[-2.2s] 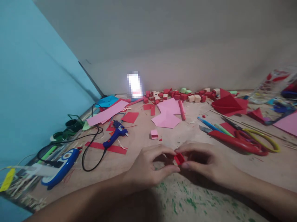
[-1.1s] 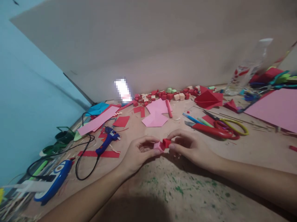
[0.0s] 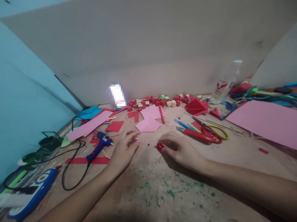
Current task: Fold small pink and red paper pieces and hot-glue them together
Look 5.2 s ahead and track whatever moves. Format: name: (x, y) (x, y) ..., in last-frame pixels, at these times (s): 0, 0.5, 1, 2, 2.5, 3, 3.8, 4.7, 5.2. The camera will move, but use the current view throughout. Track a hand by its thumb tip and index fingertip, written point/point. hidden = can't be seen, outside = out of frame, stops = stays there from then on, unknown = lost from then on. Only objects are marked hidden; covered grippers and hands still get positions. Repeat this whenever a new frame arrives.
small red paper cube: (160, 147) (150, 144) stops
folded red paper strip: (162, 114) (161, 112) (148, 141) (152, 148) (152, 149) (153, 149) (154, 152) stops
left hand: (139, 138)/(142, 134) (142, 148)/(149, 146) (147, 145)/(147, 138) (150, 147)/(150, 147) (146, 146)/(148, 152) (149, 152)/(148, 145) (150, 154)/(151, 153) (149, 151)/(150, 145) (150, 152)/(153, 149)
right hand: (163, 147)/(159, 143) (160, 113)/(163, 108) unknown

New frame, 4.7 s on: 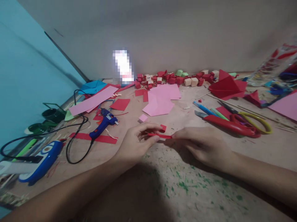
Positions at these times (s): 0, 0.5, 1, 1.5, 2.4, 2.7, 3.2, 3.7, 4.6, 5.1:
folded red paper strip: (168, 137) (169, 138) (169, 139) (168, 139) (168, 139) (167, 140) (165, 142) (166, 143) (170, 136) (172, 132)
left hand: (161, 137)/(163, 130) (163, 139)/(166, 135) (162, 141)/(164, 140) (160, 142)/(161, 142) (162, 142)/(162, 142) (160, 142)/(161, 143) (159, 142)/(159, 144) (160, 142)/(160, 145) (161, 142)/(168, 138) (164, 138)/(163, 136)
right hand: (178, 140)/(173, 143) (175, 140)/(170, 138) (173, 145)/(173, 143) (177, 138)/(177, 142) (175, 140)/(176, 141) (173, 141)/(173, 140) (173, 141)/(171, 142) (172, 142)/(168, 143) (171, 141)/(170, 139) (179, 128)/(180, 131)

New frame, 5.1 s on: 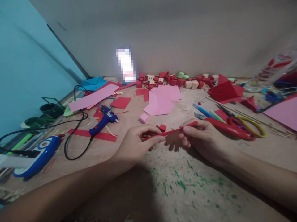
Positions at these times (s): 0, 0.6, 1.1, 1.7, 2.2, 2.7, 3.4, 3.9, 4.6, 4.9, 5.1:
left hand: (164, 137)/(164, 136) (163, 135)/(163, 135) (158, 130)/(157, 131) (159, 131)/(160, 130) (158, 132)/(161, 129) (159, 132)/(159, 145) (161, 134)/(166, 135) (161, 131)/(163, 130) (160, 133)/(164, 132) (159, 135)/(162, 132) (160, 138)/(160, 134)
right hand: (180, 128)/(181, 131) (182, 134)/(178, 131) (180, 131)/(176, 130) (177, 131)/(176, 130) (173, 132)/(172, 140) (175, 129)/(170, 142) (175, 134)/(170, 140) (177, 132)/(171, 129) (174, 133)/(174, 141) (175, 132)/(177, 142) (176, 130)/(179, 142)

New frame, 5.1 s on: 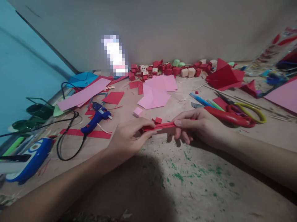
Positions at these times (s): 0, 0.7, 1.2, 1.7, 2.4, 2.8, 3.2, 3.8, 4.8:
folded red paper strip: (166, 126) (164, 125) (164, 127) (165, 126) (162, 133) (161, 132) (163, 135) (163, 133) (163, 138)
left hand: (155, 132)/(155, 127) (155, 125)/(153, 126) (155, 126)/(153, 126) (153, 125)/(154, 122) (157, 131)/(159, 136) (156, 131)/(157, 136) (156, 133)/(159, 140) (158, 137)/(163, 132) (160, 137)/(162, 139)
right hand: (172, 123)/(175, 134) (170, 130)/(166, 129) (171, 128)/(165, 130) (172, 129)/(166, 127) (168, 130)/(167, 138) (168, 129)/(167, 140) (166, 134)/(163, 139) (168, 128)/(160, 130) (167, 139)/(160, 139)

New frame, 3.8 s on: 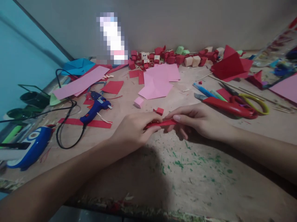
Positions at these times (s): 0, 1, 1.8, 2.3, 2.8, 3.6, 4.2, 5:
folded red paper strip: (166, 123) (165, 127) (166, 121) (165, 118) (167, 118) (167, 119) (174, 115) (181, 111)
left hand: (160, 127)/(165, 122) (163, 126)/(165, 129) (161, 121)/(161, 119) (160, 118)/(160, 123) (158, 118)/(159, 123) (157, 121)/(162, 118) (161, 120)/(164, 120) (162, 128)/(167, 126)
right hand: (171, 118)/(162, 120) (170, 129)/(163, 129) (174, 122)/(168, 123) (176, 118)/(168, 118) (172, 120)/(165, 119) (173, 117)/(171, 127) (174, 118)/(169, 114) (172, 119)/(170, 122)

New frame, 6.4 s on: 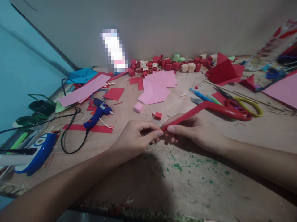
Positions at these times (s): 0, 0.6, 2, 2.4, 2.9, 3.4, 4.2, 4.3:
folded red paper strip: (184, 117) (182, 120) (173, 135) (181, 129) (179, 125) (169, 122) (163, 121) (162, 122)
left hand: (163, 132)/(164, 138) (165, 134)/(168, 141) (163, 140)/(166, 138) (166, 138)/(163, 142) (167, 141)/(165, 147) (157, 130)/(160, 132) (151, 127)/(153, 131) (152, 127)/(154, 129)
right hand: (164, 130)/(163, 133) (164, 131)/(165, 136) (161, 150)/(165, 155) (164, 140)/(164, 144) (166, 135)/(164, 136) (172, 124)/(166, 122) (168, 120)/(159, 122) (167, 121)/(159, 123)

